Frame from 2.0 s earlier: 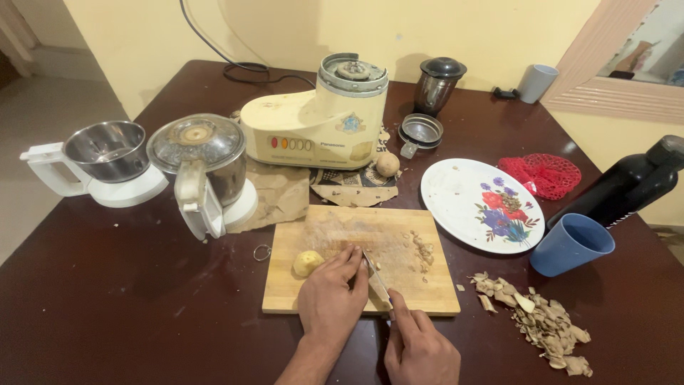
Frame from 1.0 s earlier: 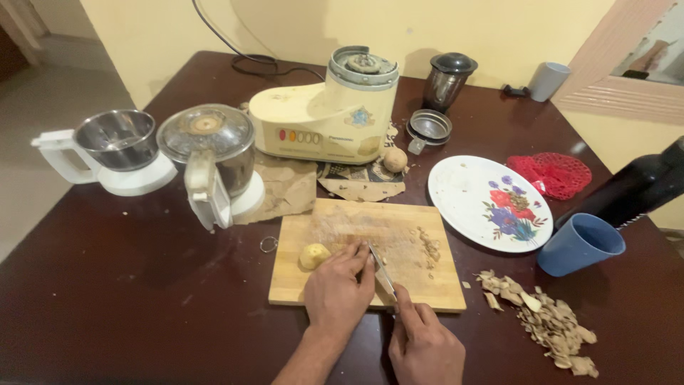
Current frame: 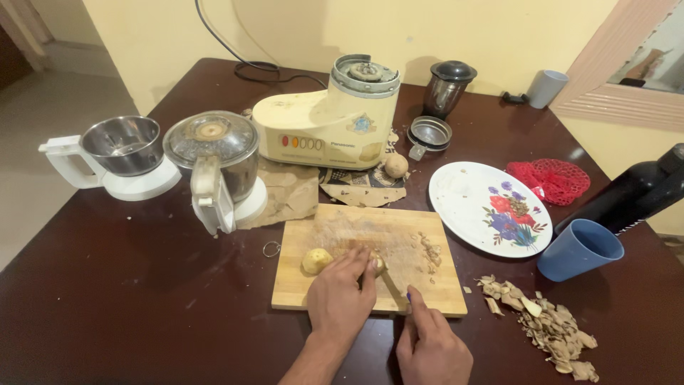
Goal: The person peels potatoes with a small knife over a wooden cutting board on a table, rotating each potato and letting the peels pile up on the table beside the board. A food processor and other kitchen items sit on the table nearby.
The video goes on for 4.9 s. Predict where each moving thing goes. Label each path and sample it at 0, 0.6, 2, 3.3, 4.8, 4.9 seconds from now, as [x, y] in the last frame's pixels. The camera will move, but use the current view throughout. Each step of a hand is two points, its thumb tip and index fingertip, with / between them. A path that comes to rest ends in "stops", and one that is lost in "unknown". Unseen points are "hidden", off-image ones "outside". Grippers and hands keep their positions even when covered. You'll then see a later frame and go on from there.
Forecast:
small knife with blue handle: [395, 291] [401, 298] [417, 284] [380, 281] stops
left hand: [372, 262]/[366, 251] [382, 276]/[369, 246] [371, 272]/[367, 239] [371, 259]/[368, 238] stops
right hand: [411, 319]/[412, 285] [416, 308]/[418, 283] [420, 323]/[431, 292] [382, 331]/[386, 281] stops

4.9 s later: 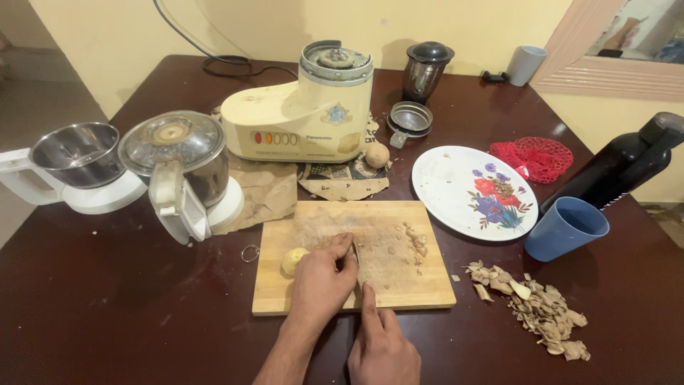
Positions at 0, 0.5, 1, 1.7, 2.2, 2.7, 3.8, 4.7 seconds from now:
small knife with blue handle: [361, 278] [361, 276] [363, 277] [363, 277] [364, 278] [376, 276] [361, 279] [361, 275]
right hand: [366, 328]/[365, 279] [364, 330]/[365, 280] [365, 329]/[365, 281] [366, 332]/[367, 280] [368, 327]/[369, 281] [375, 321]/[381, 281] [369, 334]/[365, 284] [369, 334]/[364, 283]

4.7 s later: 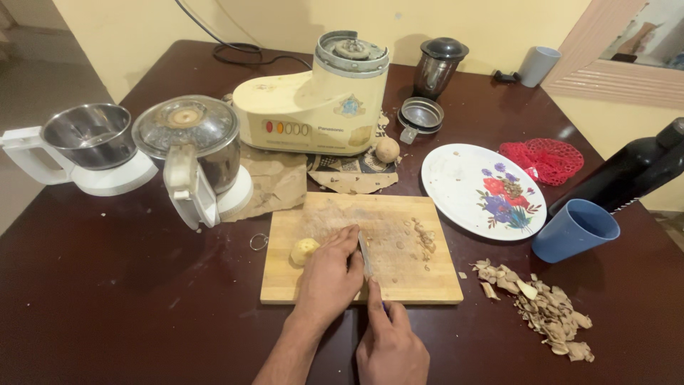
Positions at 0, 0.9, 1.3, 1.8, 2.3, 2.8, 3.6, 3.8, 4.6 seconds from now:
right hand: [374, 327]/[371, 276] [373, 322]/[371, 274] [373, 322]/[372, 274] [381, 316]/[387, 272] [375, 320]/[377, 276] [373, 324]/[374, 280] stops

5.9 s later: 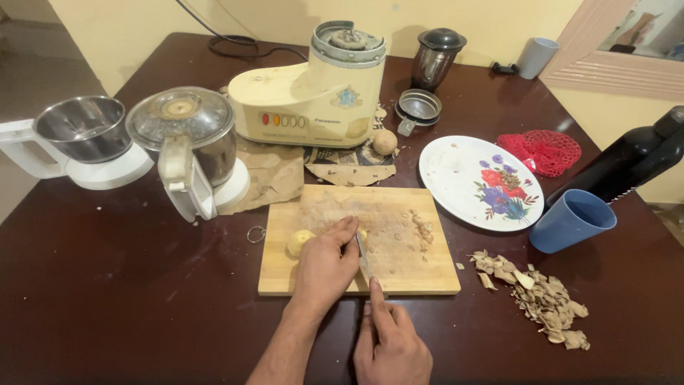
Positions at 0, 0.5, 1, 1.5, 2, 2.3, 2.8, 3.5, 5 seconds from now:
small knife with blue handle: [367, 267] [366, 267] [365, 268] [366, 268] [379, 267] [374, 274] [379, 271] [385, 269] [378, 264]
left hand: [353, 242]/[355, 219] [350, 244]/[354, 220] [349, 244]/[353, 221] [349, 243]/[353, 222] [351, 240]/[353, 220] [358, 246]/[351, 220] [361, 254]/[353, 218] [364, 255]/[352, 218] [358, 253]/[348, 221]
right hand: [368, 311]/[372, 276] [371, 318]/[369, 277] [369, 317]/[370, 275] [368, 316]/[370, 275] [378, 310]/[382, 278] [380, 312]/[385, 277] [383, 301]/[389, 275] [391, 291]/[393, 274] [384, 301]/[392, 275]

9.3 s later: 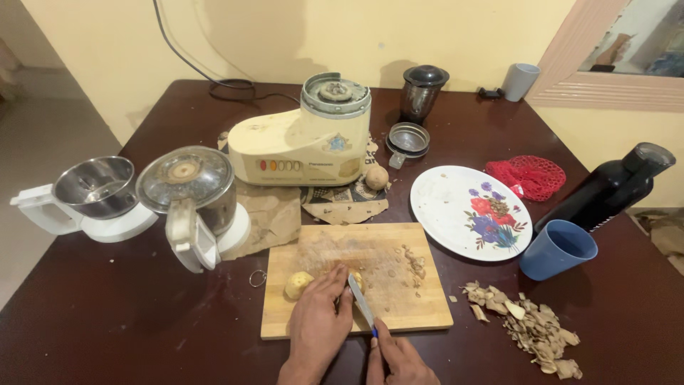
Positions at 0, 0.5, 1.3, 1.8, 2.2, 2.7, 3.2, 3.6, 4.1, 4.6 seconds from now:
small knife with blue handle: [366, 310] [372, 311] [384, 305] [371, 298] stops
right hand: [377, 346]/[381, 322] [384, 343]/[386, 322] [397, 325]/[394, 315] [382, 324]/[381, 300] [378, 323]/[381, 299] [376, 325]/[377, 298] [375, 323]/[376, 297] [377, 328]/[378, 302] [377, 328]/[378, 303] [379, 332]/[381, 308]

